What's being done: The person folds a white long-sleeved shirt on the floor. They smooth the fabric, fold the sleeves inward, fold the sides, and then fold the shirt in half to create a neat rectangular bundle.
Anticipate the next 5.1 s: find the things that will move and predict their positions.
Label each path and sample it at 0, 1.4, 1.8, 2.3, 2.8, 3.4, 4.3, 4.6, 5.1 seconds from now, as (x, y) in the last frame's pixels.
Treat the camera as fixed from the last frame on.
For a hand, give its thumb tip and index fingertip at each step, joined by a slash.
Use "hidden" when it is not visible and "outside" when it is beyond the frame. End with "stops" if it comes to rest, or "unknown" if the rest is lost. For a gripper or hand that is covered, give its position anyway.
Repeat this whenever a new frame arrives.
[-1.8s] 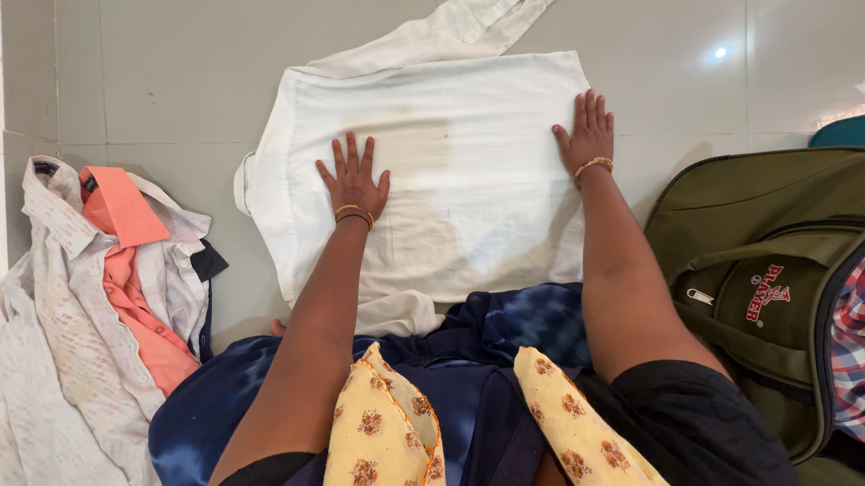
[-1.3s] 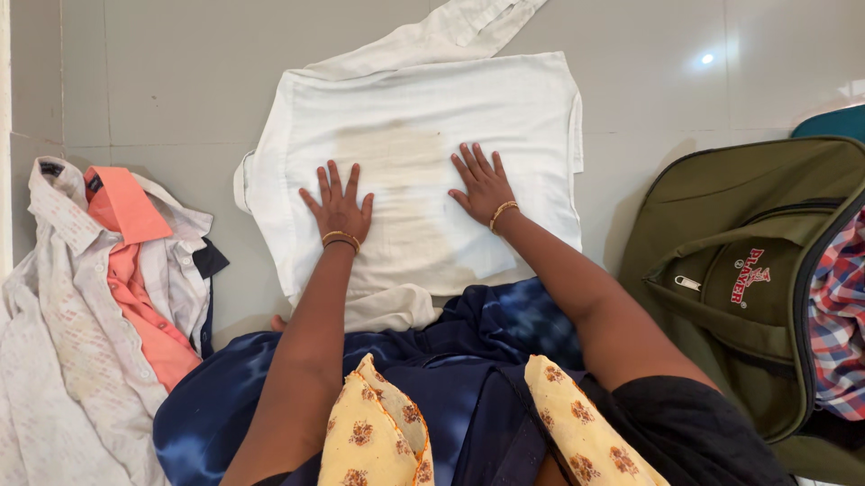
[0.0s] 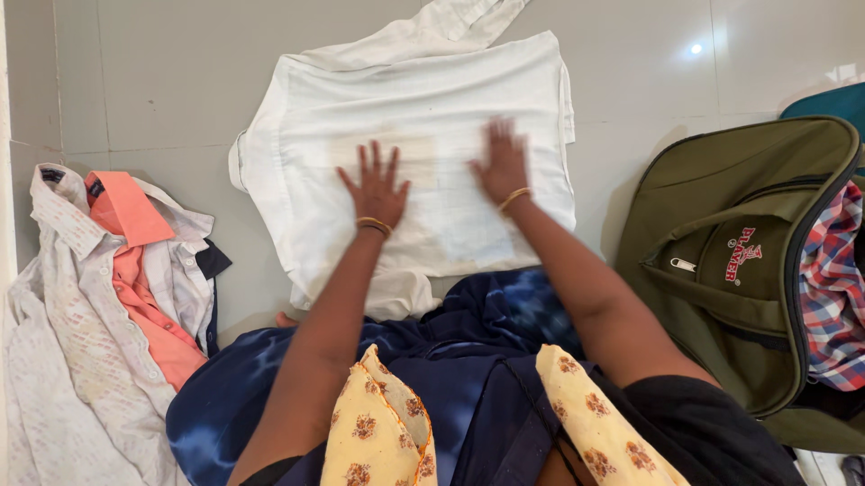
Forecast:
white long-sleeved shirt: (412, 162) (422, 162) (418, 149) (414, 142) (412, 142) (412, 141) (422, 143) (416, 144) (414, 145)
left hand: (407, 183)/(395, 148) (393, 203)/(380, 172) (390, 179)/(377, 148) (388, 167)/(374, 136) (385, 167)/(371, 135) (385, 167)/(373, 136) (378, 201)/(360, 168) (406, 209)/(394, 179) (406, 208)/(396, 177)
right hand: (472, 163)/(492, 124) (466, 195)/(466, 163) (464, 171)/(465, 140) (402, 179)/(407, 140) (451, 158)/(472, 123) (530, 152)/(555, 122) (488, 160)/(509, 122) (422, 212)/(421, 176) (524, 190)/(538, 155)

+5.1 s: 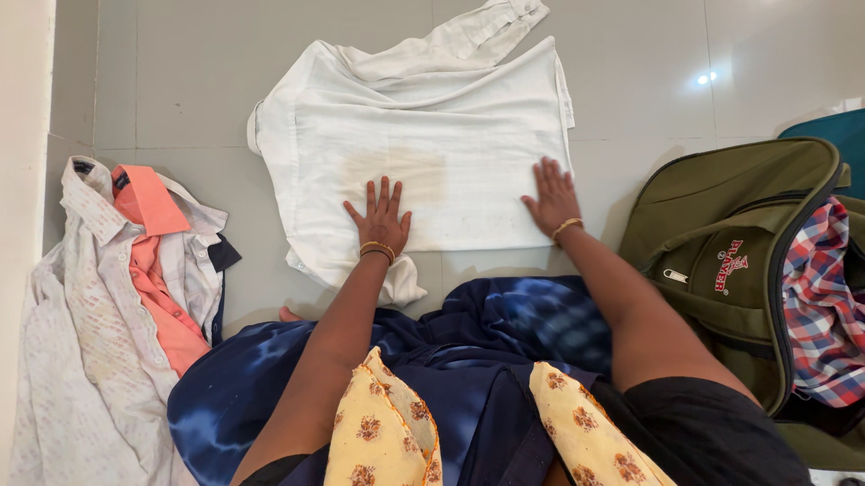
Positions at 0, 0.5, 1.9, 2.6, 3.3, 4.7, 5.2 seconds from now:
right hand: (524, 196)/(538, 163) (553, 192)/(570, 186) (536, 188)/(524, 182) (563, 210)/(550, 192) (557, 191)/(582, 164) (556, 153)/(578, 135) (562, 145)/(569, 147)

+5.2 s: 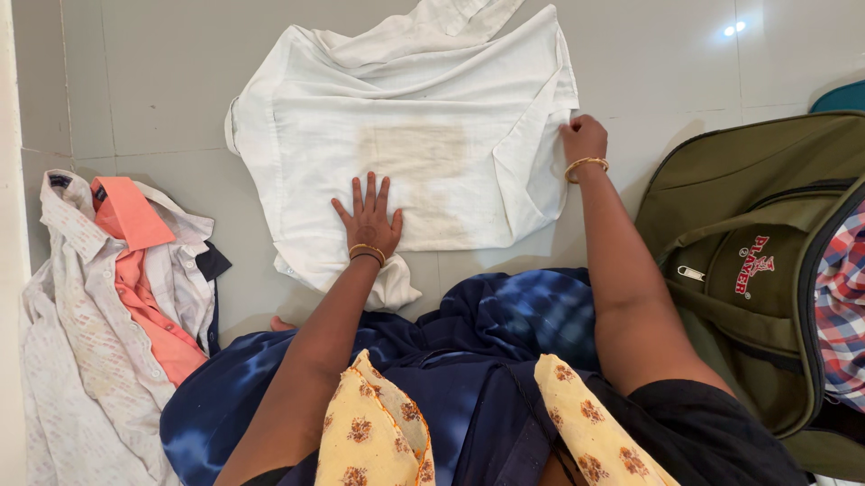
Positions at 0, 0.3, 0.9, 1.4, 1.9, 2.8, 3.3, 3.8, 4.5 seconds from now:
white long-sleeved shirt: (403, 143) (401, 143) (403, 145) (404, 150) (402, 150) (429, 187) (427, 179) (428, 183) (428, 172)
left hand: (397, 211)/(384, 178) (397, 211)/(383, 178) (397, 210)/(384, 177) (398, 211)/(385, 179) (401, 213)/(387, 182) (420, 332)/(381, 305) (382, 290)/(380, 284) (366, 274)/(344, 270) (348, 256)/(335, 248)
right hand: (563, 127)/(571, 129) (579, 118)/(577, 105) (540, 141)/(557, 111) (519, 206)/(521, 187) (553, 228)/(567, 220) (578, 237)/(584, 227) (550, 256)/(550, 253) (534, 261)/(536, 250) (546, 218)/(544, 214)

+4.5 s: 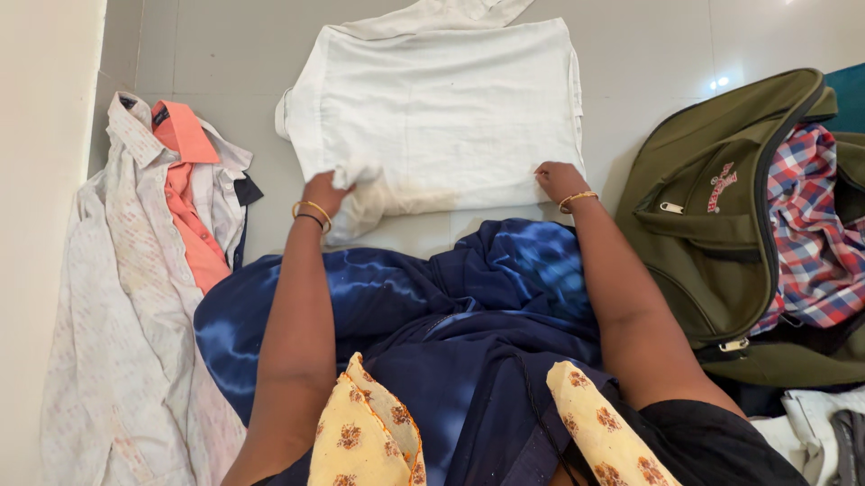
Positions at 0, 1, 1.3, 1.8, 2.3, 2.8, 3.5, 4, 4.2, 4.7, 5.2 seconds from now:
white long-sleeved shirt: (435, 119) (438, 83) (440, 82) (437, 79) (437, 93) (434, 95) (426, 82) (423, 83) (431, 84) (433, 92) (440, 95)
left hand: (355, 187)/(344, 181) (374, 160)/(341, 152) (343, 122)/(324, 123) (316, 60)/(304, 57) (330, 184)/(312, 176) (344, 147)/(329, 151) (316, 78)/(313, 83) (326, 88)/(305, 68) (311, 113)/(293, 96) (312, 177)/(301, 174) (318, 188)/(296, 183)
right hand: (538, 176)/(538, 174) (545, 145)/(567, 112) (551, 147)/(560, 121) (552, 143)/(559, 116) (557, 150)/(559, 130) (545, 142)/(554, 135) (552, 130)/(558, 129) (553, 123)/(561, 115) (558, 133)/(581, 101) (565, 173)/(580, 132) (583, 172)/(601, 134)

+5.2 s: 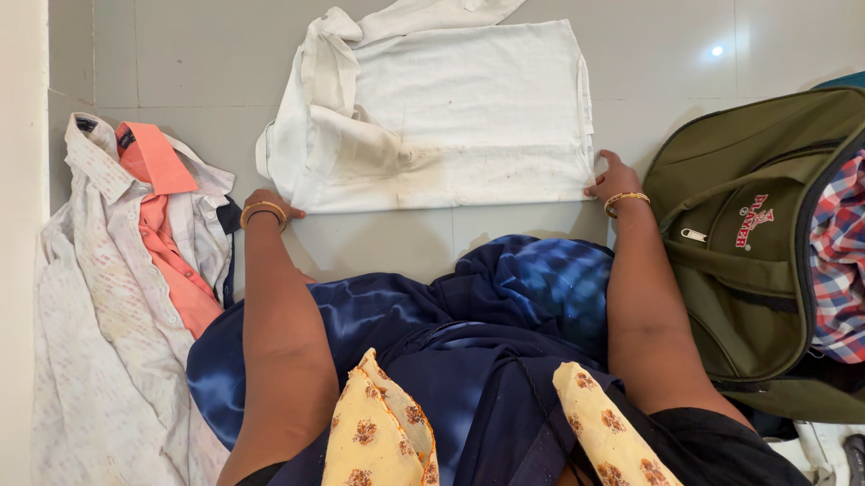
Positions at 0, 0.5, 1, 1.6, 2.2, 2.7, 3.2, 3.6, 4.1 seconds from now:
white long-sleeved shirt: (430, 115) (434, 119) (432, 122) (412, 117) stops
left hand: (302, 218)/(277, 212) (303, 219)/(290, 215) (293, 216)/(283, 212) (430, 203)/(423, 169) stops
right hand: (586, 195)/(604, 152) (599, 197)/(608, 164) (607, 182)/(613, 171) (459, 206)/(449, 172) (424, 198)/(416, 161) (474, 195)/(469, 160) (536, 185)/(544, 150) (501, 166)/(507, 129) (467, 195)/(455, 167)

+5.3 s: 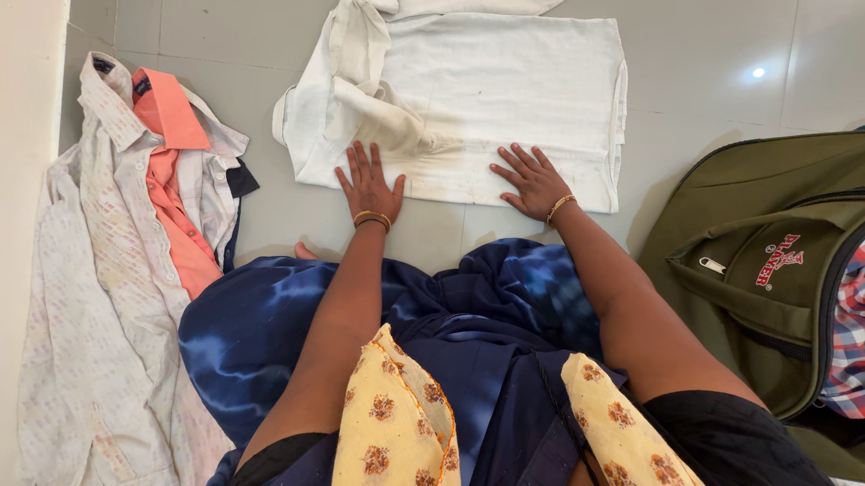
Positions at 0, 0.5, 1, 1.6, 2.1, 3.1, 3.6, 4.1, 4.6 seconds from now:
left hand: (402, 176)/(371, 144) (381, 163)/(343, 137) (374, 159)/(335, 134) stops
right hand: (501, 195)/(492, 166) (502, 195)/(493, 165) (503, 195)/(494, 165) (498, 190)/(495, 154) (477, 196)/(472, 157) (534, 153)/(540, 129) (477, 192)/(480, 147) (530, 158)/(550, 121) (589, 150)/(621, 127)

